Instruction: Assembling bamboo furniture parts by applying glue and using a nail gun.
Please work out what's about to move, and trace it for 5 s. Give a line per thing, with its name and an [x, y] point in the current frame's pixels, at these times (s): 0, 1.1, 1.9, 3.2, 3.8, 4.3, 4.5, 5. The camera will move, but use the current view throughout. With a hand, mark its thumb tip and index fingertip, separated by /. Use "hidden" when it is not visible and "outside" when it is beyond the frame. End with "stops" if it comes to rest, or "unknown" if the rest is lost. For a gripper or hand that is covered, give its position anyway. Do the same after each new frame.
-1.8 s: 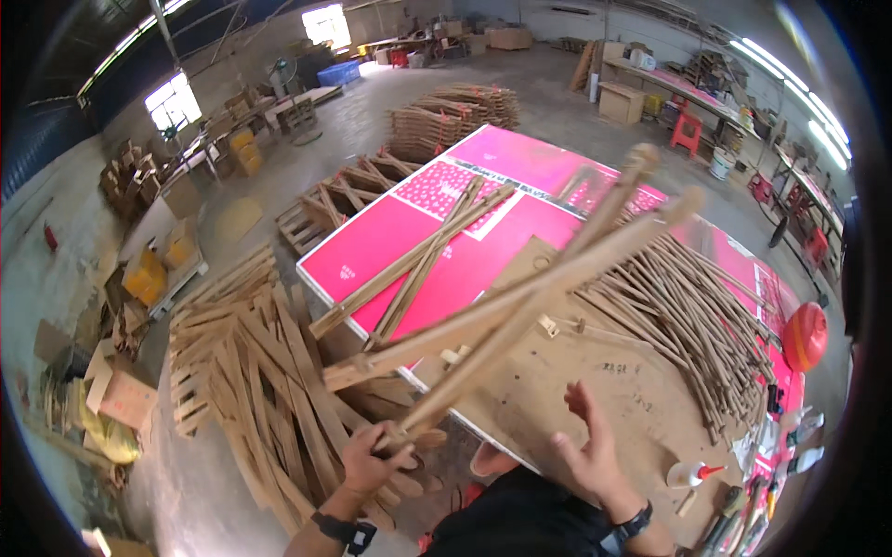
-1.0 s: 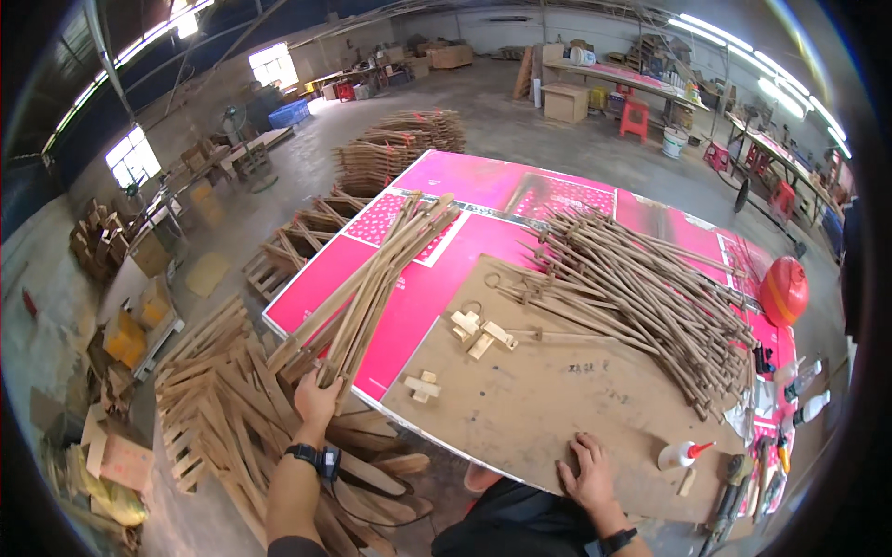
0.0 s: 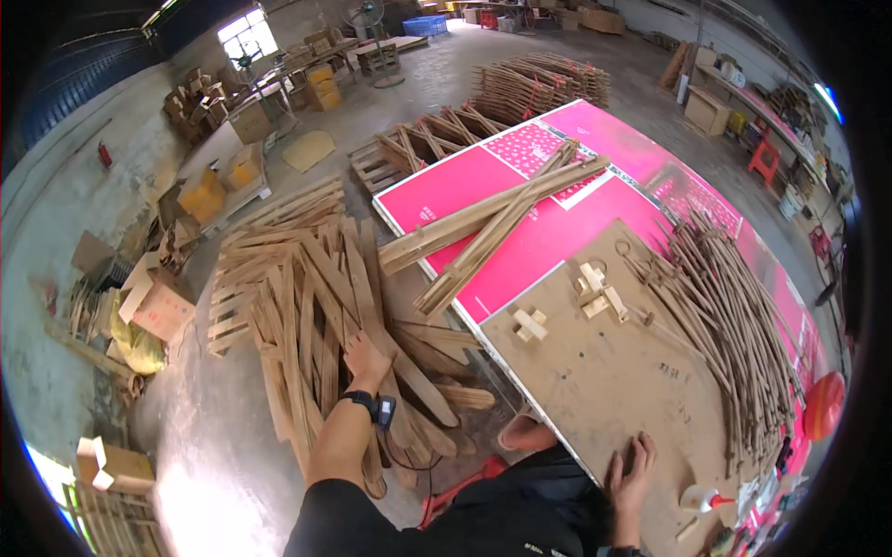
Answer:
crossed pair of flat wooden slats: [360, 317] [489, 339] [699, 422] [675, 445] [648, 436] [647, 436] [648, 432] [657, 451]
white glue bottle with red nozzle: [700, 499] [700, 499] hidden [636, 496] [637, 500] [646, 500] stops
yellow and black pneumatic nail gun: [711, 550] [711, 550] [711, 550] [711, 550] [711, 550] [704, 545] [710, 544] [726, 535]
left hand: [384, 350]/[360, 337] [483, 358]/[474, 341] [606, 389]/[675, 356] [641, 453]/[664, 417] [617, 435]/[651, 421] [610, 430]/[651, 407] [613, 432]/[652, 410] [629, 463]/[662, 440]
right hand: [619, 459]/[635, 442] [592, 484]/[636, 456] [690, 508]/[729, 490] [602, 500]/[635, 482] [600, 501]/[636, 483] outside/[696, 555] outside/[704, 554] [697, 552]/[721, 545]

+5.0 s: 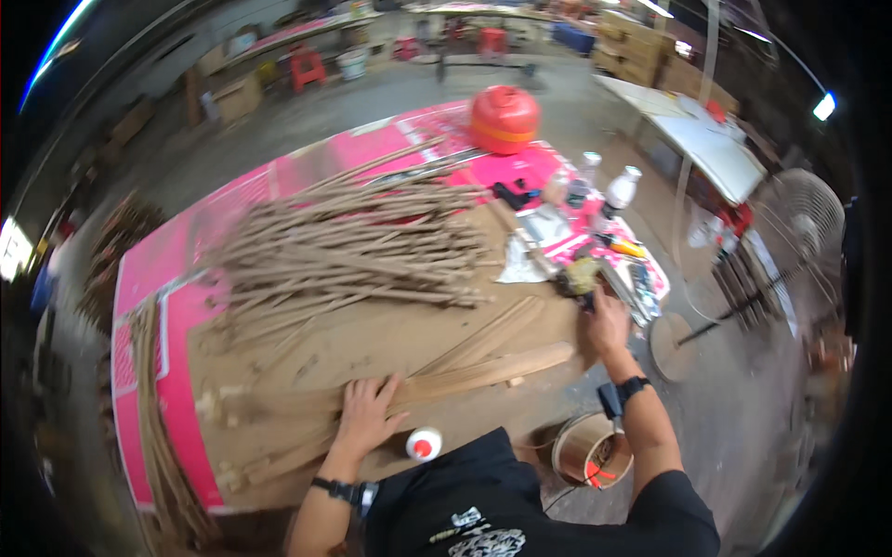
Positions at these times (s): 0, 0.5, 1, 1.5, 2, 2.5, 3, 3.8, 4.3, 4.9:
crossed pair of flat wooden slats: [401, 390] [401, 390] [383, 399] [366, 394] [383, 393] stops
white glue bottle with red nozzle: [424, 444] [424, 444] [424, 444] [424, 442] [459, 412] [458, 416] [458, 419] [457, 407] [451, 414] [459, 412]
thin wooden rod with knobs: hidden hidden hidden hidden hidden hidden [353, 202] [378, 399] [368, 405] [363, 407]
left hand: [407, 415]/[398, 376] [437, 401]/[422, 361] [407, 416]/[392, 377] [392, 414]/[382, 376] [341, 355]/[335, 335] [316, 227]/[316, 209] [322, 210]/[324, 201] [345, 423]/[343, 413] [351, 423]/[349, 413] [363, 415]/[361, 403]
right hand: [591, 316]/[599, 285] [610, 312]/[615, 287] [505, 418]/[497, 386] [438, 454]/[432, 415] [456, 431]/[464, 398] [453, 443]/[460, 407] [456, 448]/[459, 411] [451, 430]/[457, 396] [450, 430]/[456, 398] [465, 419]/[472, 389]

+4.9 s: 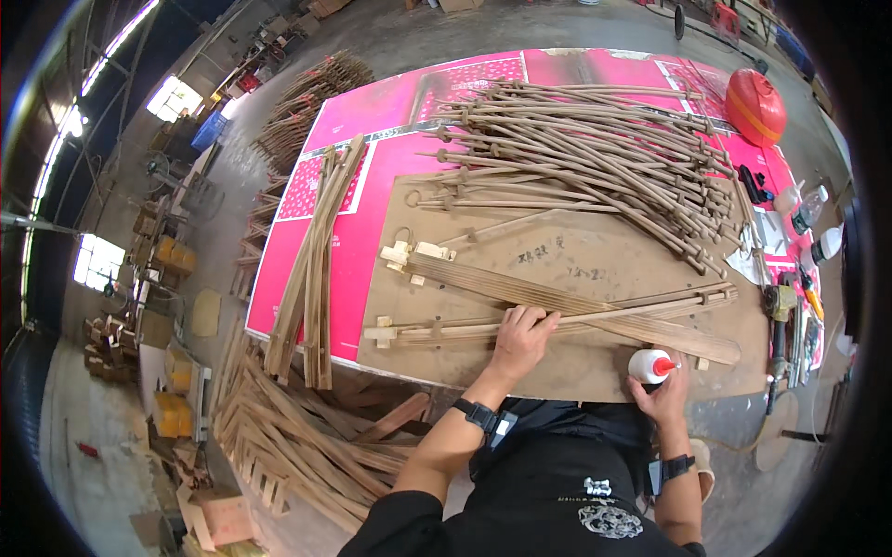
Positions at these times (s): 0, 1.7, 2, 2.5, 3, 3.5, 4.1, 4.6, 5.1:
white glue bottle with red nozzle: [651, 366] [733, 367] [733, 359] [726, 346] [722, 335] [721, 332] [713, 336] [652, 370] [630, 356]
thin wooden rod with knobs: [557, 320] [578, 316] [579, 316] [577, 314] [577, 313] [575, 314] [574, 316] [572, 317] [566, 318]
left hand: [552, 329]/[558, 316] [529, 326]/[534, 315] [529, 326]/[534, 316] [530, 325]/[534, 314] [530, 325]/[535, 313] [531, 326]/[536, 314] [534, 327]/[538, 314] [538, 326]/[541, 314] [542, 327]/[545, 314]
right hand: [634, 378]/[658, 351] [722, 384]/[747, 370] [723, 371]/[750, 359] [714, 358]/[745, 342] [711, 347]/[742, 326] [711, 345]/[738, 323] [711, 354]/[728, 325] [661, 395]/[673, 356] [643, 382]/[642, 344]

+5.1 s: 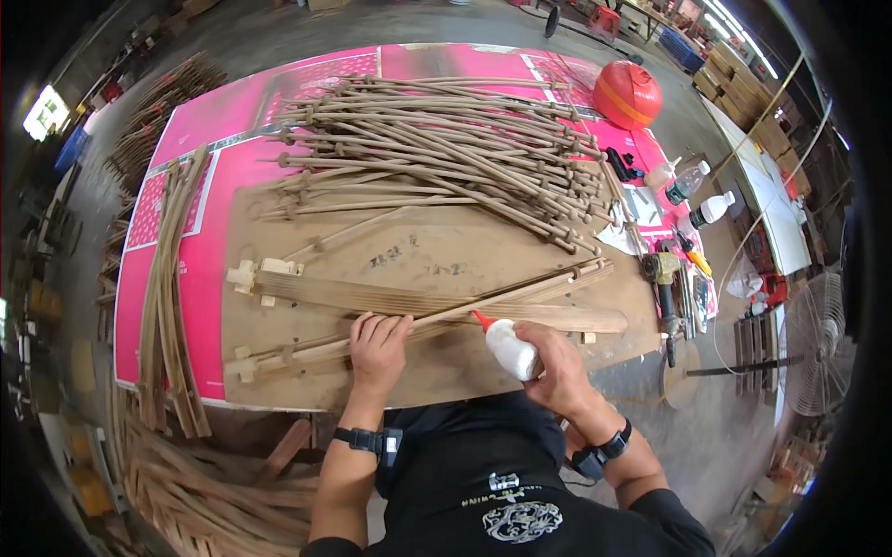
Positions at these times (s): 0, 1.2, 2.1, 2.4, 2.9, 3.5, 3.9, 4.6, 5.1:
white glue bottle with red nozzle: [510, 347] [322, 394] [312, 387] [328, 383] [545, 341] [649, 342] [635, 344] [505, 359] [487, 360]
thin wooden rod with knobs: [432, 319] [412, 315] [419, 308] [414, 314] [442, 320] [449, 314] [438, 315] stops
left hand: [407, 331]/[408, 318] [426, 323]/[422, 302] [427, 322]/[426, 299] [426, 332]/[422, 308] [420, 336]/[425, 318] [400, 335]/[402, 322] stops
right hand: [530, 368]/[521, 334] [377, 399]/[343, 368] [364, 387]/[331, 362] [364, 390]/[354, 352] [574, 345]/[553, 314] [650, 363]/[629, 335] [637, 374]/[616, 334] [479, 375]/[499, 343] [481, 386]/[493, 339]

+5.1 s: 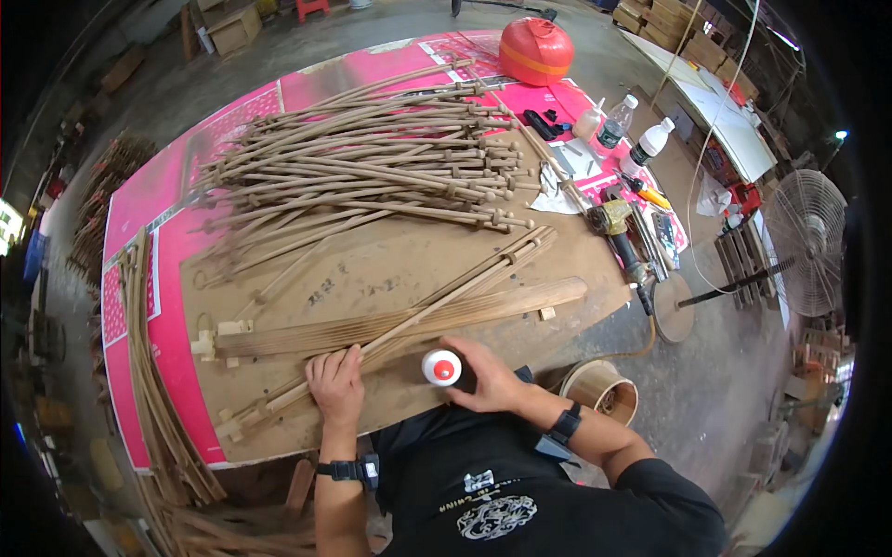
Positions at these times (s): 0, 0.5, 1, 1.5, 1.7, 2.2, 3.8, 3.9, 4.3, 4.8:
yellow and black pneumatic nail gun: [617, 234] [617, 231] [624, 228] [594, 236] [508, 276] [470, 291] [448, 304] [447, 305] [437, 312] [592, 243]
right hand: [452, 390]/[449, 342] [617, 264]/[633, 234] [622, 246]/[638, 216] [590, 264]/[587, 243] [516, 307]/[509, 274] [486, 318]/[475, 294] [470, 326]/[462, 311] [469, 326]/[461, 312] [464, 331]/[460, 315] [606, 272]/[602, 241]

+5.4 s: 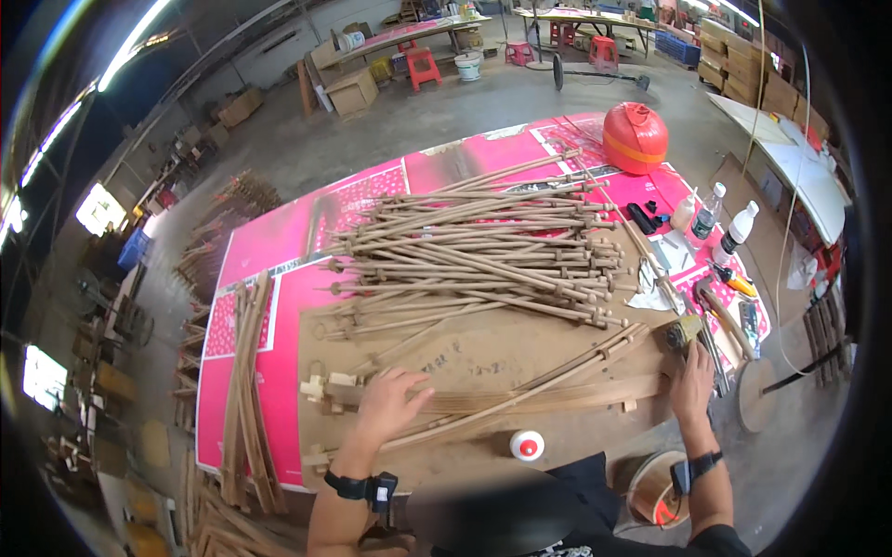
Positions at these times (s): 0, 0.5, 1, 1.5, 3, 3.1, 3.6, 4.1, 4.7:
thin wooden rod with knobs: hidden hidden [469, 229] [464, 216] [455, 318] [434, 334] [464, 380] [501, 402] [496, 398]
left hand: [431, 392]/[425, 378] [443, 268]/[440, 253] [452, 243]/[449, 232] [446, 229]/[445, 223] [419, 352]/[418, 356] [409, 361]/[403, 356] [420, 397]/[415, 385] [474, 405]/[472, 398] [480, 404]/[480, 392]
right hand: [680, 379]/[691, 345] [519, 473]/[525, 430] [514, 474]/[517, 438] [517, 473]/[524, 437] [512, 457]/[520, 425] [513, 458]/[520, 426] [517, 461]/[525, 427] [523, 461]/[530, 430] [526, 460]/[534, 428]

